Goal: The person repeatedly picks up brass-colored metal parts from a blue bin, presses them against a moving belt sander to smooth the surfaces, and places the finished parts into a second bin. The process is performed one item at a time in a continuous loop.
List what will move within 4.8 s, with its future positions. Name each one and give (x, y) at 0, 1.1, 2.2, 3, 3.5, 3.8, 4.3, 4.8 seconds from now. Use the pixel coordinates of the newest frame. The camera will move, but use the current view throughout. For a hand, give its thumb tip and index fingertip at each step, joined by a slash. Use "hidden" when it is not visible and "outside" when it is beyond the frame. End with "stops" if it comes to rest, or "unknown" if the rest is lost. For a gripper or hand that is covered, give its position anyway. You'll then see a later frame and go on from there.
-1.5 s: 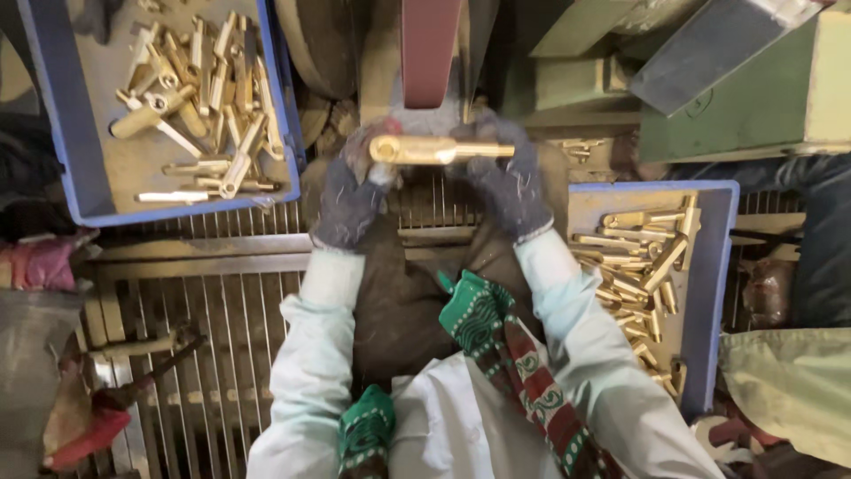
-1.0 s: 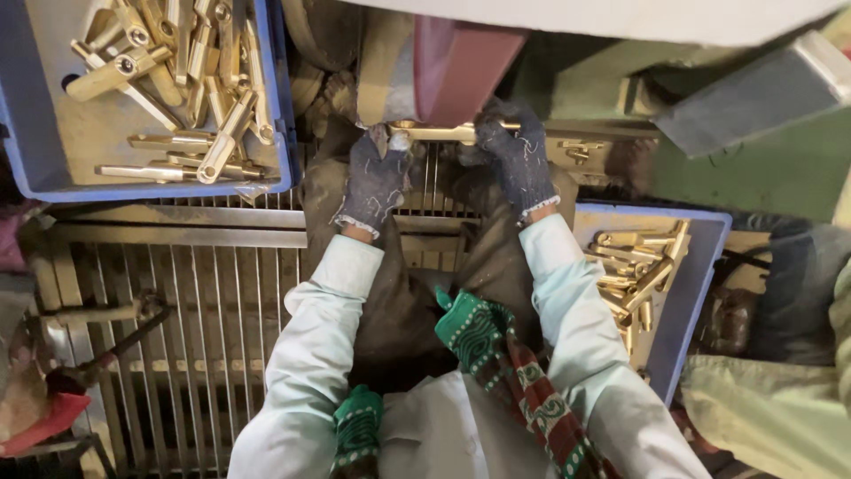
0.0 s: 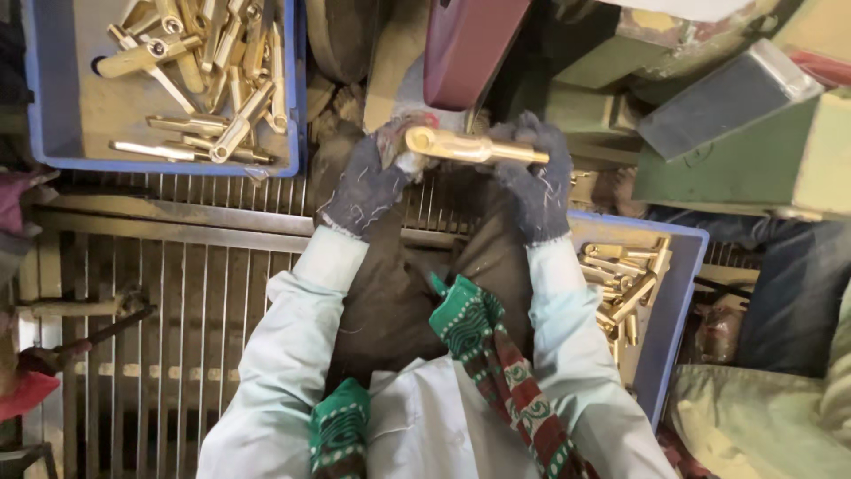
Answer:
brass lever with an eye hole: (473, 148) (480, 145) (463, 143) (453, 180) (439, 201) (444, 187) (450, 229) (451, 189)
left hand: (420, 153)/(427, 123) (440, 125)/(433, 127) (423, 121)/(422, 125) (444, 170)/(453, 146) (432, 155)/(432, 151) (431, 164)/(430, 148) (443, 216)/(467, 178) (442, 143)/(455, 143)
right hand: (499, 162)/(515, 136) (510, 126)/(522, 115) (488, 122)/(501, 107) (440, 229)/(453, 183) (436, 215)/(428, 194) (443, 195)/(435, 182) (437, 283)/(432, 247) (432, 206)/(435, 194)

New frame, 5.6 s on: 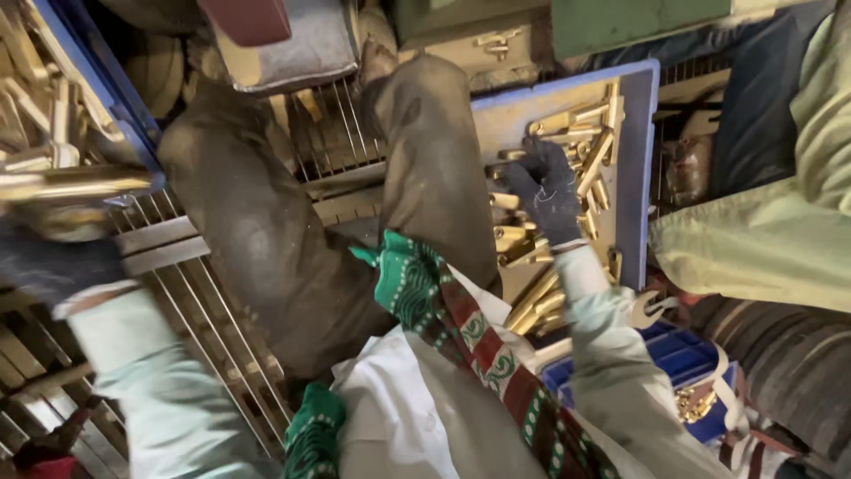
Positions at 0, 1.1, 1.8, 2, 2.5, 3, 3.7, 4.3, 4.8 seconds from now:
brass lever with an eye hole: (73, 185) (3, 133) stops
brass lever with an eye hole: hidden (354, 173) (312, 50) (321, 45) (305, 124) (269, 52) (281, 51) (302, 89) (304, 54)
left hand: (54, 221)/(70, 189) (307, 205)/(307, 135) (267, 59)/(270, 63) (288, 62)/(286, 72) (252, 151)/(223, 90) (213, 16)/outside (231, 13)/(215, 19) (242, 136)/(231, 84) (260, 69)/(262, 75)
right hand: (505, 173)/(524, 150) (418, 184)/(409, 152) (335, 25)/(336, 22) (355, 23)/(353, 13) (350, 141)/(345, 91) (295, 100)/(294, 84) (293, 86)/(297, 70) (349, 105)/(346, 54) (338, 35)/(340, 7)

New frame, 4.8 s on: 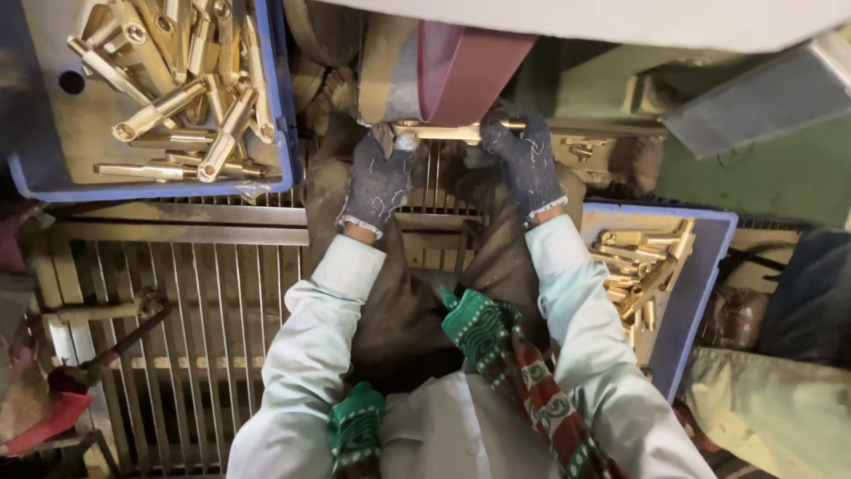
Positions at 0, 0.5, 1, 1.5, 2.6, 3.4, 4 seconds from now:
brass lever with an eye hole: (452, 132) (444, 104) (490, 211) (495, 134) (457, 108) (468, 247) (448, 178)
left hand: (412, 133)/(409, 135) (415, 121)/(415, 119) (433, 206)/(434, 152) (453, 125)/(450, 120) (422, 122)/(417, 125) (449, 239)/(459, 189) (434, 139)/(435, 132)
right hand: (489, 128)/(495, 105) (484, 110)/(493, 95) (514, 201)/(539, 162) (525, 137)/(533, 110) (493, 117)/(506, 99) (458, 259)/(475, 204) (438, 219)/(432, 198)

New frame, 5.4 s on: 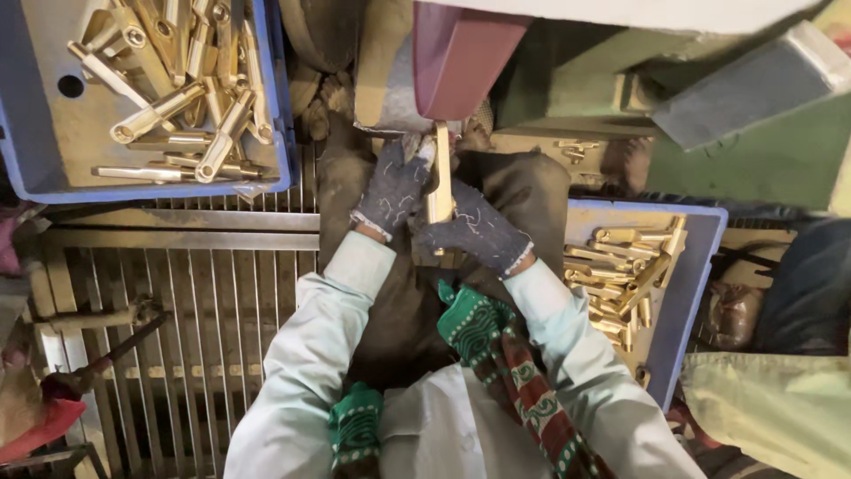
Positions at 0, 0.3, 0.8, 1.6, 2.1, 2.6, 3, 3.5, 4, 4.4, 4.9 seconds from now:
brass lever with an eye hole: (440, 184) (445, 174) (378, 213) (203, 152) (57, 100) stops
brass lever with an eye hole: hidden hidden hidden hidden (604, 256) (521, 209) (445, 128) (441, 122) (448, 120) (443, 185) (418, 115)
left hand: (431, 146)/(441, 139) (429, 145)/(438, 142) (342, 184)/(368, 169) (270, 150)/(284, 120) (343, 172)/(363, 145) (478, 234)/(474, 185) (396, 141)/(400, 120) (401, 117)/(403, 121) (412, 125)/(403, 132) (398, 195)/(394, 142) (389, 81)/(381, 57)
right hand: (422, 233)/(417, 201) (433, 195)/(427, 193) (436, 290)/(436, 255) (537, 262)/(540, 248) (591, 255)/(609, 237) (554, 199)/(573, 172) (485, 133)/(483, 120) (473, 113)/(476, 107) (485, 102)/(490, 95) (467, 205)/(483, 163) (428, 154)/(428, 141)

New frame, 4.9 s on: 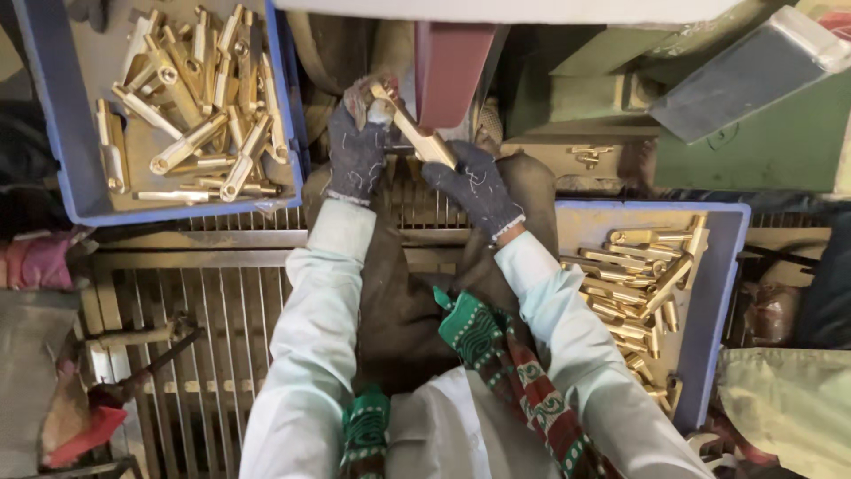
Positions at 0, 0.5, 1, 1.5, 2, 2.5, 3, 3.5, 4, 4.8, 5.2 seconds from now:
brass lever with an eye hole: (415, 130) (417, 124) (424, 155) (447, 126) (437, 125) (441, 120) (488, 156) (468, 128) (460, 119) (446, 126) (460, 212)
left hand: (386, 101)/(379, 80) (385, 90)/(375, 105) (374, 163)/(374, 123) (402, 146)/(401, 124) (401, 124)/(401, 136) (403, 126)/(406, 120) (440, 168)/(448, 132) (435, 124)/(430, 125) (425, 120)/(426, 125) (413, 128)/(414, 129) (405, 208)/(417, 160)
right hand: (425, 166)/(426, 154) (422, 147)/(424, 144) (446, 186)/(460, 146) (477, 140)/(485, 115) (466, 116)/(472, 103) (470, 122)/(481, 102) (517, 167)/(529, 131) (500, 118)/(507, 109) (491, 111)/(507, 96) (471, 120)/(484, 100) (475, 239)/(506, 204)

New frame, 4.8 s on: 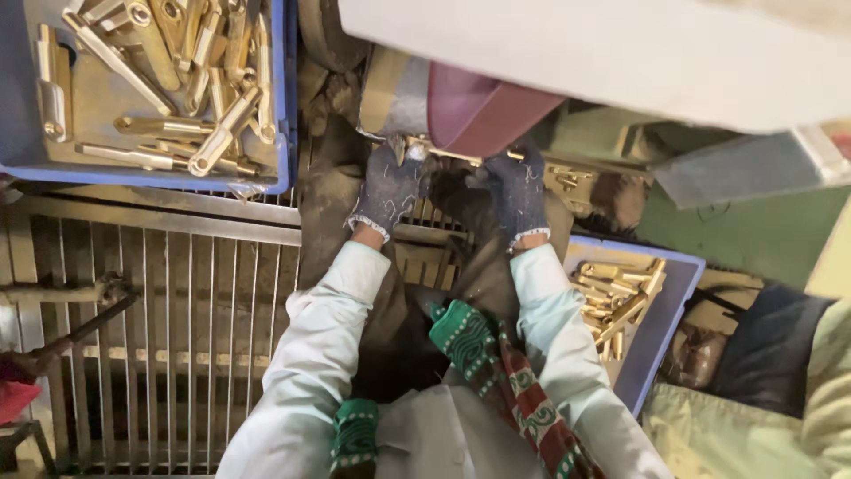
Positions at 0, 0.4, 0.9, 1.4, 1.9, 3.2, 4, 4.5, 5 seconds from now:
brass lever with an eye hole: (459, 154) (486, 301) (461, 215) (451, 191) (472, 254) (466, 227) (240, 190) (145, 126) (145, 126)
brass lever with an eye hole: hidden hidden hidden hidden hidden hidden (556, 296) (608, 280) (483, 252)
left hand: (425, 150)/(424, 150) (431, 256)/(444, 203) (448, 185)/(457, 161) (430, 164)/(429, 154) (453, 232)/(457, 199) (422, 181)/(440, 167) (175, 167)/(208, 151) (391, 231)/(409, 185) (436, 277)/(436, 220)
right hand: (487, 156)/(501, 136) (484, 287)/(524, 259) (432, 251)/(444, 203) (436, 222)/(428, 212) (443, 289)/(453, 251) (430, 261)/(437, 237) (545, 306)/(571, 284) (589, 305)/(584, 293) (509, 277)/(522, 234)

